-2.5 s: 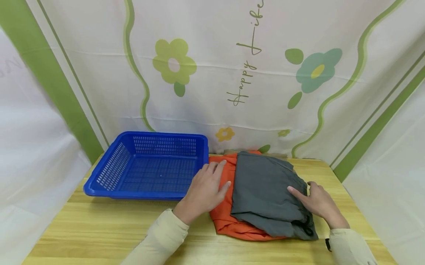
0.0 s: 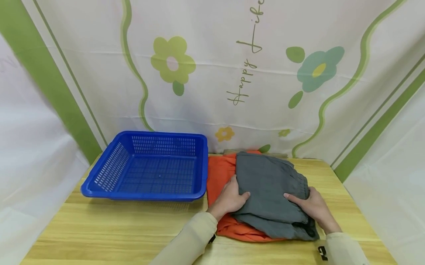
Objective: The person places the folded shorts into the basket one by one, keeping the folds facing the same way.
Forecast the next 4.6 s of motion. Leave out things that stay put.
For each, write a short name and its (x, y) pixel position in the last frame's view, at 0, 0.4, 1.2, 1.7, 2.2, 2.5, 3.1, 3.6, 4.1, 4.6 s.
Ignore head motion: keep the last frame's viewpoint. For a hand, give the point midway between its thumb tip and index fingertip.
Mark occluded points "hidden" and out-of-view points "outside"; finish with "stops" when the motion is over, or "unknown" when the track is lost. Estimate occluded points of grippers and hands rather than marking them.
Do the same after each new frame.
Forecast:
left hand: (243, 183) (242, 184) (247, 192) (246, 188) (246, 187) (246, 187) (246, 188) (247, 188) (246, 185) (244, 181)

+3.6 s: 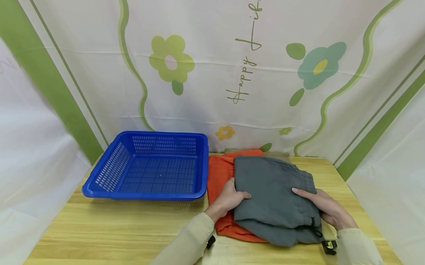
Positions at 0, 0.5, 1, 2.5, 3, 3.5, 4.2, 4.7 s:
folded gray shorts: (274, 197) (274, 198) (274, 197) (261, 184) (259, 185) (248, 186) (230, 180) (215, 172)
left hand: (247, 187) (247, 184) (245, 180) (227, 164) (225, 165) (215, 165) (194, 163) (178, 157)
right hand: (298, 190) (299, 189) (303, 183) (295, 174) unknown

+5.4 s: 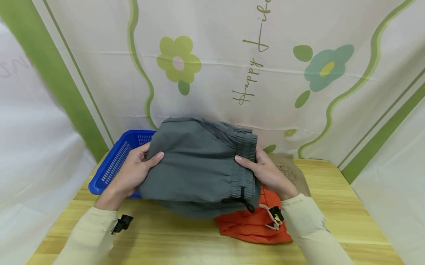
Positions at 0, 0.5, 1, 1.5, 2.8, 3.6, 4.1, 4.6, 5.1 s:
folded gray shorts: (200, 164) (183, 159) (169, 157) (163, 156) (159, 160) (157, 164) (158, 165) (163, 164) (163, 164)
left hand: (163, 149) (149, 144) (137, 142) (131, 141) (129, 151) (130, 158) (131, 160) (144, 167) (146, 176)
right hand: (236, 148) (219, 143) (205, 139) (194, 139) (187, 154) (190, 159) (185, 161) (174, 168) (170, 177)

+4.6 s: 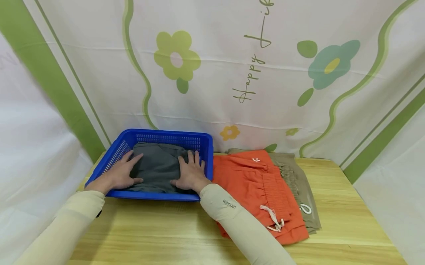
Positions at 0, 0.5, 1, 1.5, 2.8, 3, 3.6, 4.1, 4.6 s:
left hand: (142, 168) (144, 177) (143, 179) (143, 179) (146, 167) (147, 164) (161, 160) (179, 162) (194, 163)
right hand: (173, 169) (169, 178) unknown

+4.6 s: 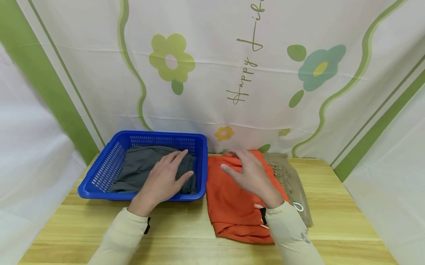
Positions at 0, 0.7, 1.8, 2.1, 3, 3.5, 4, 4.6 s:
left hand: (189, 163) (208, 168) (234, 188) (238, 194) (222, 191) (218, 190) (214, 189) (212, 189)
right hand: (224, 161) (244, 172) (269, 178) (272, 179) (271, 182) (270, 183) (264, 189) (264, 186)

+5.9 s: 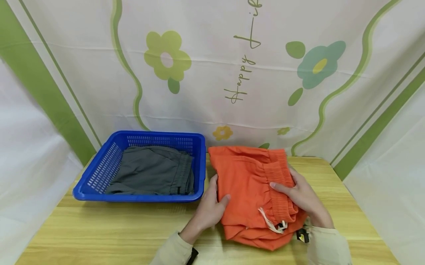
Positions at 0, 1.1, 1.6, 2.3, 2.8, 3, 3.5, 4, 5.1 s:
folded orange shorts: (254, 194) (250, 180) (247, 177) (245, 178) (240, 178) (238, 175) (228, 173) (213, 170) (181, 160)
left hand: (224, 183) (214, 172) (211, 169) (211, 168) (205, 168) (202, 167) (191, 164) (175, 160) (144, 144)
right hand: (276, 172) (279, 173) (278, 170) (276, 169) (271, 170) (269, 171) (261, 165) (246, 162) (215, 144)

